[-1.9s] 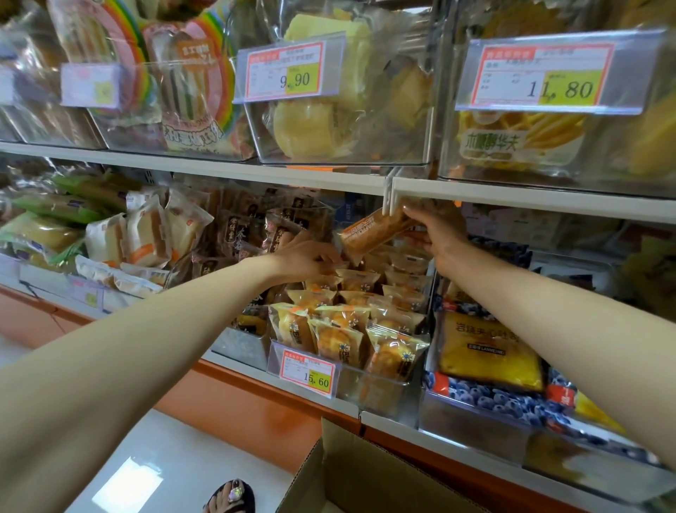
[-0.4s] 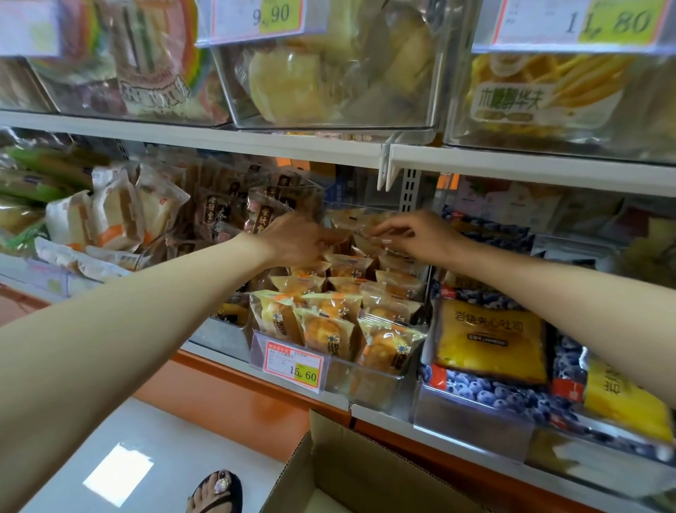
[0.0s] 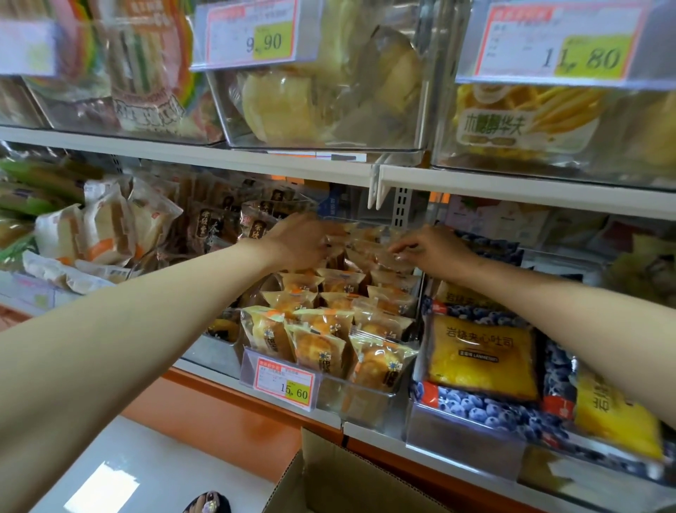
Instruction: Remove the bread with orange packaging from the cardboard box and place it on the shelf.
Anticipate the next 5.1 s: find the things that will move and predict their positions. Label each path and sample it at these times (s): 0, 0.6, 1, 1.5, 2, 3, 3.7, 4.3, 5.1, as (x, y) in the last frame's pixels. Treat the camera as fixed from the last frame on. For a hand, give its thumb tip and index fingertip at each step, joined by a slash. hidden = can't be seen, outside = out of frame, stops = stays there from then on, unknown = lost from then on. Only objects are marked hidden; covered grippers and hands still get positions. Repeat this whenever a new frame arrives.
bread in orange and clear wrapper: hidden (367, 241) (364, 239) (333, 215) (389, 214) (382, 225) (399, 246) hidden hidden
left hand: (330, 245)/(348, 231) (368, 245)/(373, 228) (353, 213)/(352, 212) (295, 195)/(290, 193) (346, 216)/(345, 215) (349, 242)/(373, 201) (364, 241)/(380, 224) (388, 238)/(390, 232) (369, 212)/(371, 211)
right hand: (393, 259)/(385, 249) (398, 256)/(394, 250) (398, 260)/(395, 251) (389, 246)/(390, 237) (416, 208)/(422, 200) (393, 213)/(409, 194) (413, 236)/(402, 225) (423, 241)/(419, 235) (432, 243)/(425, 229)

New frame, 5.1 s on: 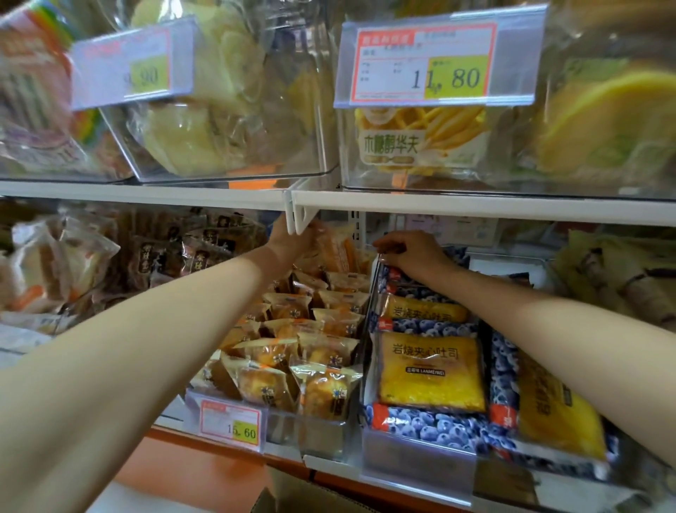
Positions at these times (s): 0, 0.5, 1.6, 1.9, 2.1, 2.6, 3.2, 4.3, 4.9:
bread in orange and clear wrapper: (336, 249) (313, 237) (375, 232) (380, 239) (385, 232) (367, 302) (345, 341) (329, 368) (328, 361)
left hand: (317, 231)/(320, 230) (264, 232)/(265, 231) (330, 268)/(354, 261) (332, 268)/(356, 262) (329, 261)/(343, 254) (275, 313)/(301, 306) (339, 412)/(306, 347) (325, 407)/(299, 326) (321, 393)/(299, 323)
right hand: (381, 256)/(374, 242) (352, 257)/(360, 228) (405, 211)/(422, 206) (419, 205)/(433, 197) (432, 203)/(441, 200) (420, 270)/(423, 256) (372, 302)/(381, 274) (328, 372)/(327, 329) (326, 372)/(333, 329)

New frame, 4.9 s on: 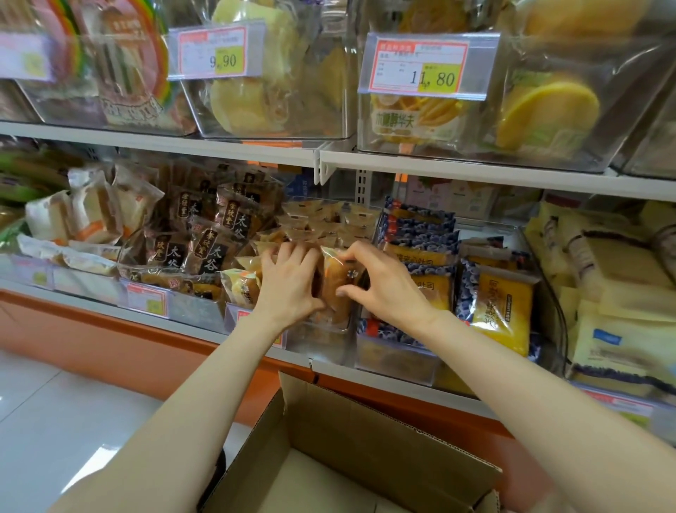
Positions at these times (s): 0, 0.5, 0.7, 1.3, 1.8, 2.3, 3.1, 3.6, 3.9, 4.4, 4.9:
bread in orange and clear wrapper: (335, 288) (330, 314) (330, 317) (331, 312) stops
bread in orange and clear wrapper: hidden hidden hidden hidden hidden hidden (328, 191) (353, 181) (371, 180) (376, 197) (363, 215)
left hand: (328, 313)/(313, 261) (307, 291)/(312, 246) (307, 288)/(310, 265) (336, 233)/(331, 221) (358, 222)/(355, 218) (344, 205)/(341, 188) (297, 190)/(297, 186) (321, 195)/(321, 191) (346, 219)/(353, 207) (343, 217)/(360, 213) (342, 220)/(347, 200)
right hand: (334, 291)/(341, 261) (325, 300)/(331, 287) (323, 305)/(332, 290) (375, 235)/(371, 227) (370, 207)/(375, 204) (357, 202)/(362, 200) (360, 200)/(369, 186) (378, 177)/(382, 178) (392, 168)/(403, 167) (382, 185)/(392, 168) (375, 204)/(364, 203)

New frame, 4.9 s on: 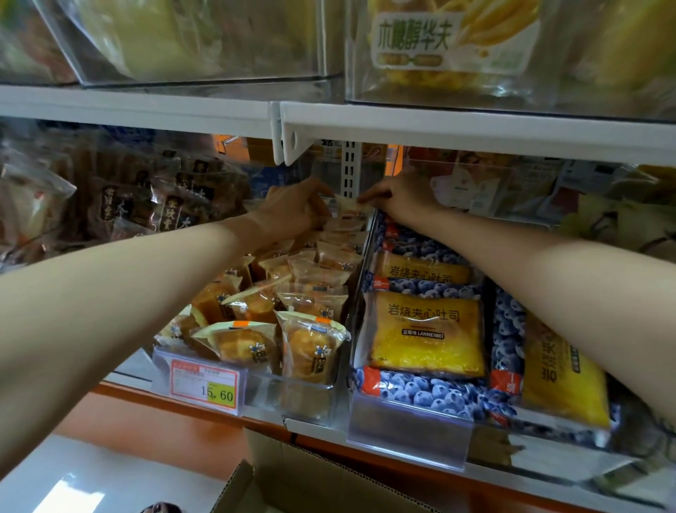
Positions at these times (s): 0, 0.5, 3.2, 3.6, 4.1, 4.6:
left hand: (325, 221)/(331, 193) (284, 203)/(287, 195) (251, 209)/(254, 206) (260, 195)/(257, 192) (244, 239)/(240, 228) (280, 238)/(279, 233)
right hand: (368, 199)/(354, 198) (337, 220)/(343, 209) (301, 232)/(305, 222) (312, 208)/(316, 212) (335, 242)/(334, 224) (336, 240)/(340, 231)

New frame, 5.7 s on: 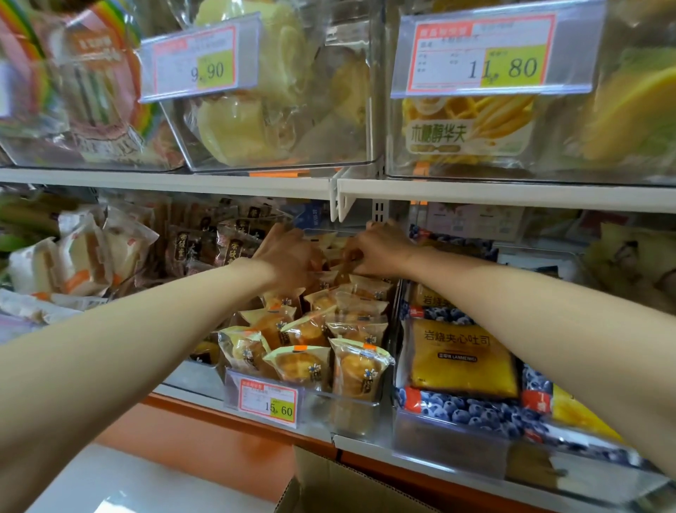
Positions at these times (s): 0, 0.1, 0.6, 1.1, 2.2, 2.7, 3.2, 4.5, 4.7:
left hand: (321, 268)/(320, 270) (322, 270)/(320, 271) (323, 266)/(324, 259) (330, 298)/(333, 280) (314, 291)/(327, 272) (320, 327)/(324, 299) (316, 308)/(328, 293) (251, 256)/(270, 252) (281, 264)/(280, 247)
right hand: (344, 265)/(340, 257) (339, 262)/(344, 253) (340, 257)/(345, 238) (369, 289)/(360, 267) (360, 305)/(354, 292) (357, 301)/(355, 287) (357, 324)/(351, 307) (323, 292)/(317, 286) (331, 269)/(325, 266)

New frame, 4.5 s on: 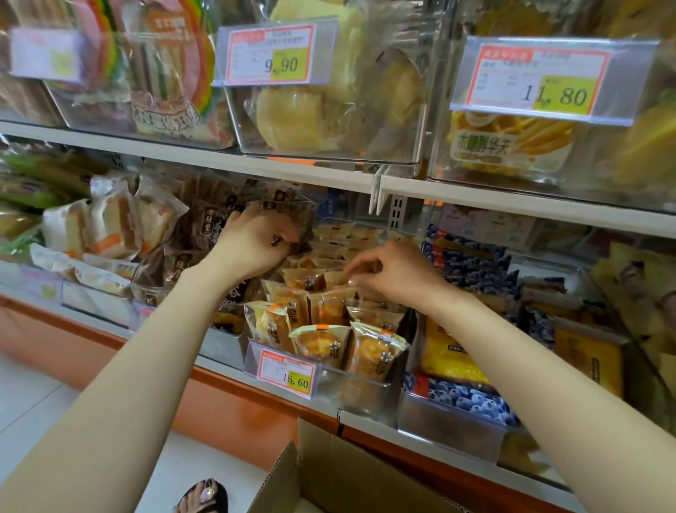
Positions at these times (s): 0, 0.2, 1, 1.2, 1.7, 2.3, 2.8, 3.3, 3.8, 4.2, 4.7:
left hand: (280, 238)/(298, 236) (305, 249)/(305, 232) (298, 240)/(302, 236) (292, 250)/(307, 240) (303, 240)/(307, 243) (303, 239)/(305, 226) (299, 284)/(293, 277) (282, 294)/(275, 278) (275, 314)/(264, 308) (265, 302)/(269, 299) (265, 284)/(270, 285)
right hand: (346, 278)/(340, 272) (354, 258)/(348, 254) (333, 266)/(329, 255) (337, 258)/(337, 254) (339, 251)/(336, 248) (339, 262)/(336, 251) (329, 277)/(332, 276) (343, 279)/(338, 266) (364, 352)/(371, 312) (375, 326)/(372, 320) (365, 322)/(364, 330)

